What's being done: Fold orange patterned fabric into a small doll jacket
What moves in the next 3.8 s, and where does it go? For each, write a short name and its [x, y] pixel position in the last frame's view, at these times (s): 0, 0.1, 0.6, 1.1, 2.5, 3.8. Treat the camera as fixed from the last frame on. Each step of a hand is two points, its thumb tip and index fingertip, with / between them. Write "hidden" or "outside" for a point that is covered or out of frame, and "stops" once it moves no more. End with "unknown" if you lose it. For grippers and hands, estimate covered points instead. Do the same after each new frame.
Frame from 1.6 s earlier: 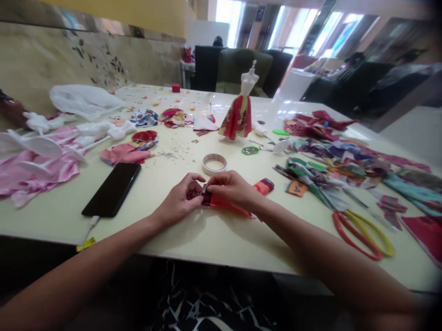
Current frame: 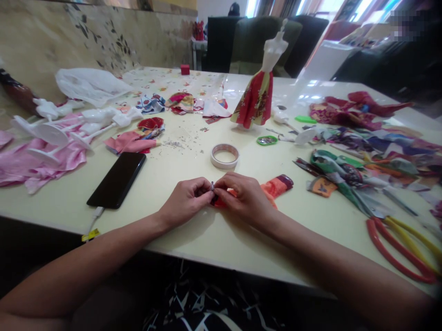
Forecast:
orange patterned doll jacket: [262, 193] [262, 193] [262, 194] [261, 193] [239, 194] [234, 199]
left hand: [215, 193]/[212, 198] [215, 194]/[212, 198] [214, 194]/[211, 199] [215, 194]/[211, 200] [195, 223]/[205, 215] [241, 200]/[244, 194]
right hand: [218, 189]/[216, 194] [218, 189]/[216, 194] [218, 190]/[215, 195] [221, 191]/[216, 196] [241, 211]/[237, 217] [321, 167]/[314, 170]

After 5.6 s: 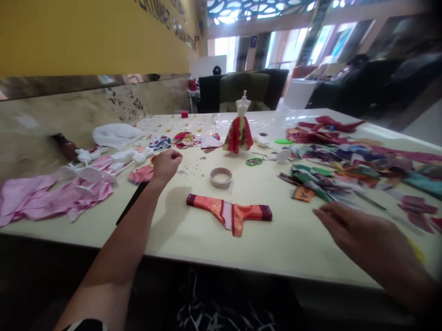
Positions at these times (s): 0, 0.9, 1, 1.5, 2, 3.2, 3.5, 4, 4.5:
left hand: [181, 159]/[182, 158] [204, 173]/[203, 173] [206, 169]/[204, 171] [259, 177]/[252, 171] [260, 186]/[250, 178] [258, 192]/[253, 183] [258, 192]/[254, 184] [254, 188]/[255, 190] [260, 187]/[255, 191]
right hand: [318, 213]/[323, 215] [263, 174]/[266, 183] [264, 174]/[267, 183] [262, 176]/[260, 178] [257, 187]/[255, 189] [258, 192]/[255, 193] [260, 193]/[254, 193] [259, 188]/[258, 190] [259, 187]/[257, 189]

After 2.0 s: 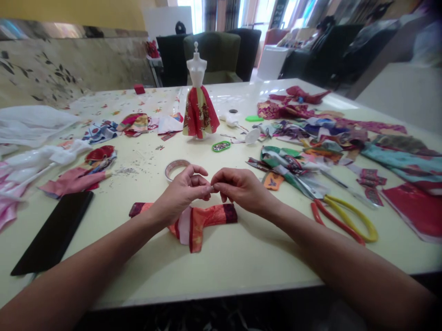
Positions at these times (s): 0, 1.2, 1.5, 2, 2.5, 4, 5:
left hand: [216, 189]/[206, 176] [215, 194]/[210, 183] [216, 195]/[212, 184] [212, 190]/[214, 190] [217, 189]/[213, 193] [217, 188]/[214, 190] [210, 186]/[206, 186]
right hand: [214, 188]/[212, 190] [219, 192]/[214, 194] [221, 194]/[213, 195] [216, 190]/[216, 191] [217, 188]/[215, 191] [218, 184]/[218, 187] [262, 166]/[259, 164]

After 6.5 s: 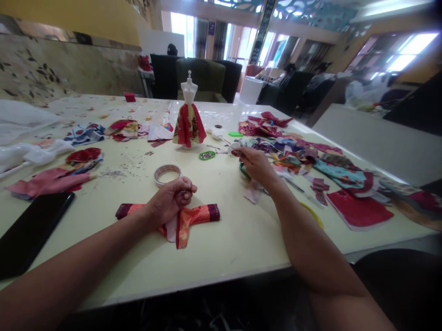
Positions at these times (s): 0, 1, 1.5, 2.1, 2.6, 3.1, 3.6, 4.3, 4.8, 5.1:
small dark thread snips: [239, 153] [248, 147] [252, 149] [268, 146] [300, 133] [243, 158] [215, 182] [210, 187] stops
green and white patterned fabric strip: [246, 170] [245, 176] [236, 169] [246, 170] [256, 170] stops
left hand: [191, 188]/[188, 187] [203, 167]/[203, 166] [229, 177]/[233, 175] [240, 176]/[243, 173] [232, 175]/[232, 170] [210, 175]/[208, 175] [203, 187]/[199, 189] [205, 190]/[202, 192] stops
right hand: [240, 155]/[233, 152] [240, 147]/[236, 152] [245, 140]/[235, 146] [267, 131]/[251, 138] [292, 123]/[278, 129] [241, 146]/[226, 158] [215, 188]/[208, 185] [213, 193]/[207, 190] [213, 192]/[208, 193] [212, 192]/[207, 197]

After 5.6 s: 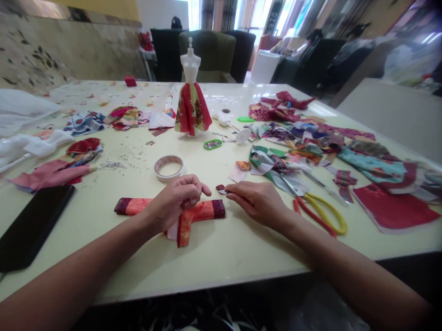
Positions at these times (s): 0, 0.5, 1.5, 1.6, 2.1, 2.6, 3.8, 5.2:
orange patterned doll jacket: [182, 219] [181, 216] [179, 214] [179, 214] [175, 212] [178, 212] [181, 215] [183, 217]
small dark thread snips: [225, 192] [227, 201] [226, 203] [226, 202] [226, 202] [226, 202] [228, 203] [228, 198]
left hand: [202, 196]/[198, 197] [210, 210]/[204, 206] [212, 214]/[209, 213] [211, 214]/[210, 214] [211, 221]/[209, 224] [210, 218]/[206, 218] [224, 204]/[217, 209] [218, 199]/[216, 204]
right hand: [228, 195]/[222, 190] [234, 200]/[232, 200] [236, 202]/[231, 201] [238, 200]/[234, 201] [234, 204]/[235, 204] [235, 203]/[235, 204] [231, 208]/[223, 204] [232, 201]/[224, 201]

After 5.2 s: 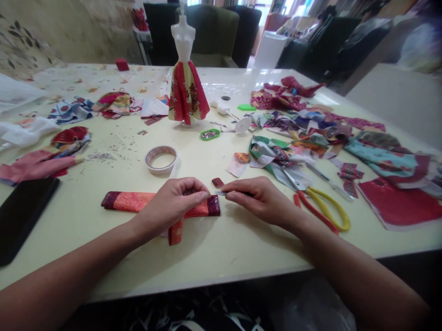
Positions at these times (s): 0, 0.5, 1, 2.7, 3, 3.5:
orange patterned doll jacket: [173, 213] hidden hidden [175, 209] [192, 205] [200, 212]
small dark thread snips: [223, 193] [224, 200] [224, 200] [238, 188] [235, 183] [240, 175]
right hand: [227, 196]/[219, 196] [226, 203]/[236, 206] [227, 202]/[236, 203] [238, 193]/[240, 191] [233, 188]/[234, 187] [240, 180]/[240, 177]

